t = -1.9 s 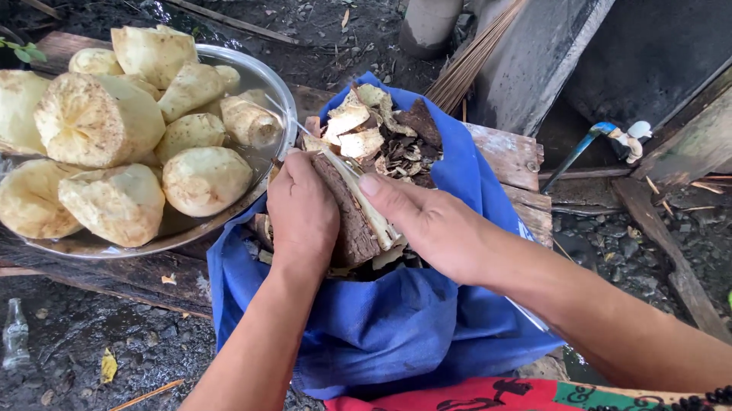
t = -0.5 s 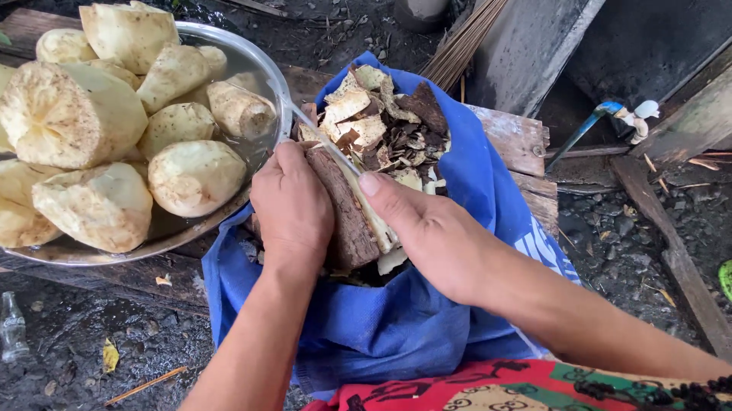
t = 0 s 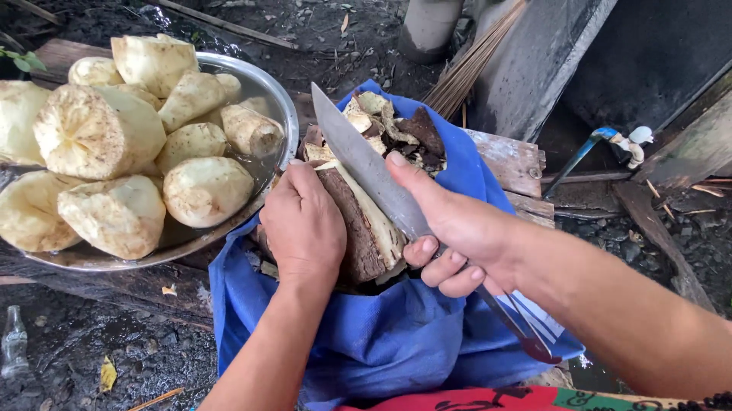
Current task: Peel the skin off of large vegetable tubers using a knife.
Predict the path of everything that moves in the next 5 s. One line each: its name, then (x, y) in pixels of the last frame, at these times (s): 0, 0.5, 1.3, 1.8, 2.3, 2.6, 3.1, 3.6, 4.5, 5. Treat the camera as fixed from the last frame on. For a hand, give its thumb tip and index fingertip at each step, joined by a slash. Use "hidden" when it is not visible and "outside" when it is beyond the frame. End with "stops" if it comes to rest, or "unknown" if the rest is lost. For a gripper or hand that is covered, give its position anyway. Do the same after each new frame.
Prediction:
large steel knife: (387, 190) (366, 191) (354, 180) (345, 180) (349, 195) (344, 177) (348, 160) (360, 178) (345, 188) (363, 167)
thick cassava chunk: (358, 223) (340, 199) (338, 201) (328, 201) (331, 200) (335, 199) (334, 196) (321, 204) (345, 208) (354, 204)
left hand: (293, 159)/(316, 180) (303, 155)/(294, 187) (305, 168)/(293, 171) (284, 159)/(311, 165) (265, 156)/(300, 167) (276, 156)/(304, 170) (272, 152)/(297, 171) (260, 167)/(304, 172) (283, 159)/(310, 166) (299, 158)/(321, 172)
right hand: (395, 160)/(368, 224) (384, 193)/(377, 225) (379, 186)/(376, 239) (381, 196)/(349, 194) (374, 212)/(381, 179) (366, 195)/(380, 186) (370, 164)/(368, 219) (372, 154)/(351, 218) (363, 203)/(377, 189) (377, 158)/(366, 223)

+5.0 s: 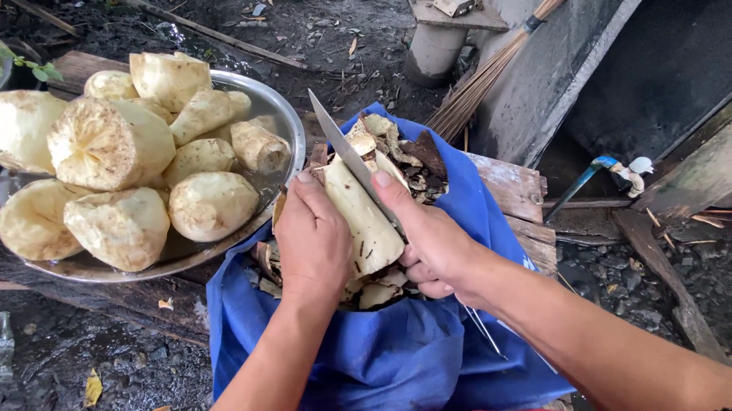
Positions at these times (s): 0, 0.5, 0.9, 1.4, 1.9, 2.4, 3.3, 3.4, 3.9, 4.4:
large steel knife: (368, 183) (409, 216) (399, 198) (412, 210) (381, 184) (380, 196) (375, 186) (373, 181) (381, 186) (379, 190)
thick cassava chunk: (358, 219) (343, 218) (356, 221) (340, 230) (355, 210) (352, 211) (348, 206) (349, 207) (349, 213) (346, 222)
left hand: (305, 173)/(326, 186) (303, 157)/(320, 174) (310, 152)/(342, 163) (344, 183)/(303, 181) (354, 158)/(328, 158) (310, 153)/(280, 180) (319, 144)/(309, 168) (319, 142)/(308, 167) (302, 151)/(315, 172) (305, 156)/(305, 186)
right hand: (382, 174)/(370, 238) (413, 175)/(390, 229) (405, 178)/(386, 232) (409, 217)/(376, 222) (373, 200)/(381, 191) (366, 205)/(378, 188) (366, 199)/(377, 186) (367, 197)/(381, 182) (364, 199)/(380, 181) (359, 202)/(378, 203)

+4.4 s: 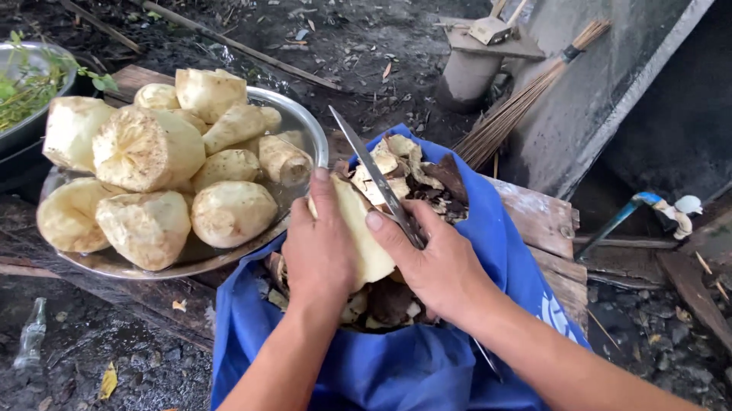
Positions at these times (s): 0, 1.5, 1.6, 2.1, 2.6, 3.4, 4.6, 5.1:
large steel knife: (391, 203) (413, 215) (412, 223) (381, 243) (369, 249) (360, 234) (389, 209) (335, 225)
thick cassava chunk: (358, 234) (347, 236) (342, 235) (346, 233) (346, 226) (339, 240) (363, 249) (355, 255)
left hand: (319, 167)/(320, 196) (303, 186)/(351, 188) (303, 191)/(356, 186) (304, 192)/(341, 190) (299, 198)/(329, 199) (298, 183)/(340, 171) (304, 199)/(327, 203) (302, 201)/(324, 193)
right hand: (369, 215)/(391, 216) (429, 202)/(412, 243) (433, 226)/(408, 247) (402, 270)/(420, 192) (393, 278)/(413, 201) (379, 258)/(376, 211) (399, 208)/(389, 258) (347, 255)/(352, 193)

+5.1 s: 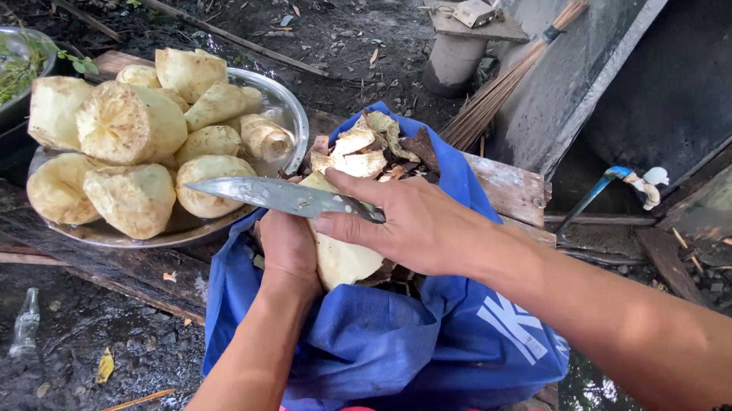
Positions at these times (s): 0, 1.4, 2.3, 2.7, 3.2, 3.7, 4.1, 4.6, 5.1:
large steel knife: (318, 202) (405, 201) (357, 245) (353, 225) (355, 201) (348, 219) (352, 206) (353, 196) (414, 183)
thick cassava chunk: (340, 237) (332, 221) (328, 207) (326, 220) (331, 222) (327, 238) (333, 234) (337, 230) (341, 228)
left hand: (289, 183)/(312, 177) (335, 183)/(319, 202) (301, 170)/(319, 167) (299, 172)/(320, 158) (293, 175)/(329, 169) (268, 178)/(314, 174) (279, 180)/(310, 186) (284, 183)/(299, 192) (288, 175)/(325, 181)
right hand: (327, 228)/(337, 175) (424, 181)/(382, 195) (357, 281)/(373, 191) (373, 249)/(375, 197) (377, 217)/(361, 209) (372, 241)/(366, 208) (372, 223)/(363, 219) (370, 210)/(365, 223) (417, 154)/(394, 207)

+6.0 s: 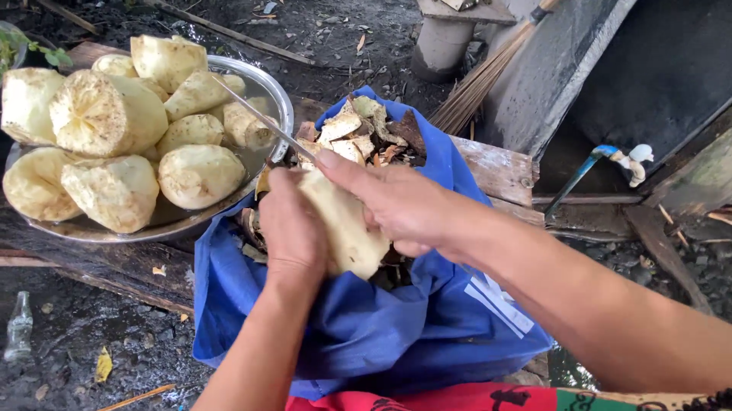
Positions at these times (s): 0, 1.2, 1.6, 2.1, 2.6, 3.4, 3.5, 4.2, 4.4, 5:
large steel knife: (311, 158) (393, 202) (335, 196) (323, 227) (337, 204) (331, 206) (329, 204) (335, 180) (334, 188) (384, 194)
thick cassava chunk: (341, 225) (342, 210) (298, 203) (301, 196) (312, 219) (312, 220) (313, 219) (326, 210) (326, 218) (333, 213)
left hand: (303, 182)/(301, 175) (304, 141)/(294, 200) (245, 147)/(290, 151) (250, 158)/(291, 163) (263, 168)/(285, 164) (259, 176)/(294, 172) (261, 172)/(294, 163) (283, 163)/(305, 176) stops
right hand: (338, 166)/(335, 172) (405, 174)/(395, 227) (353, 225)/(365, 164) (329, 260)/(361, 177) (355, 224)/(350, 191) (347, 223)/(356, 193) (344, 223)/(350, 196) (355, 198)/(346, 206) (353, 210)/(347, 202) (384, 160)/(375, 203)

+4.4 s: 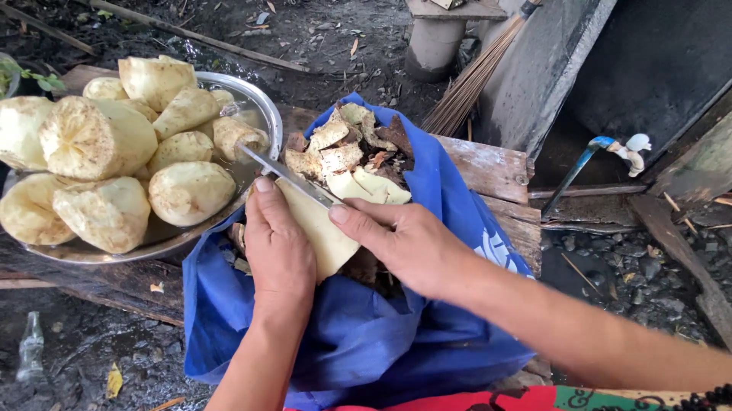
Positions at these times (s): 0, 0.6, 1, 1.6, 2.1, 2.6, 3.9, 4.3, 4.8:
large steel knife: (323, 199) (373, 202) (386, 189) (333, 236) (318, 240) (316, 205) (330, 188) (331, 208) (324, 204)
thick cassava chunk: (317, 228) (324, 223) (310, 220) (300, 212) (298, 214) (300, 224) (320, 218) (309, 210) (315, 222)
left hand: (266, 182)/(290, 185) (270, 179)/(293, 184) (271, 164)/(279, 181) (273, 173)/(302, 181) (251, 176)/(296, 178) (250, 179)/(290, 179) (278, 174)/(308, 185) (299, 199)/(298, 177) (350, 248)/(314, 185)
right hand: (340, 221)/(337, 212) (371, 168)/(365, 211) (387, 159)/(372, 210) (340, 263)/(370, 200) (327, 270)/(345, 193) (334, 222)/(339, 201) (348, 211)/(366, 176) (334, 234)/(355, 198) (339, 226)/(351, 181)

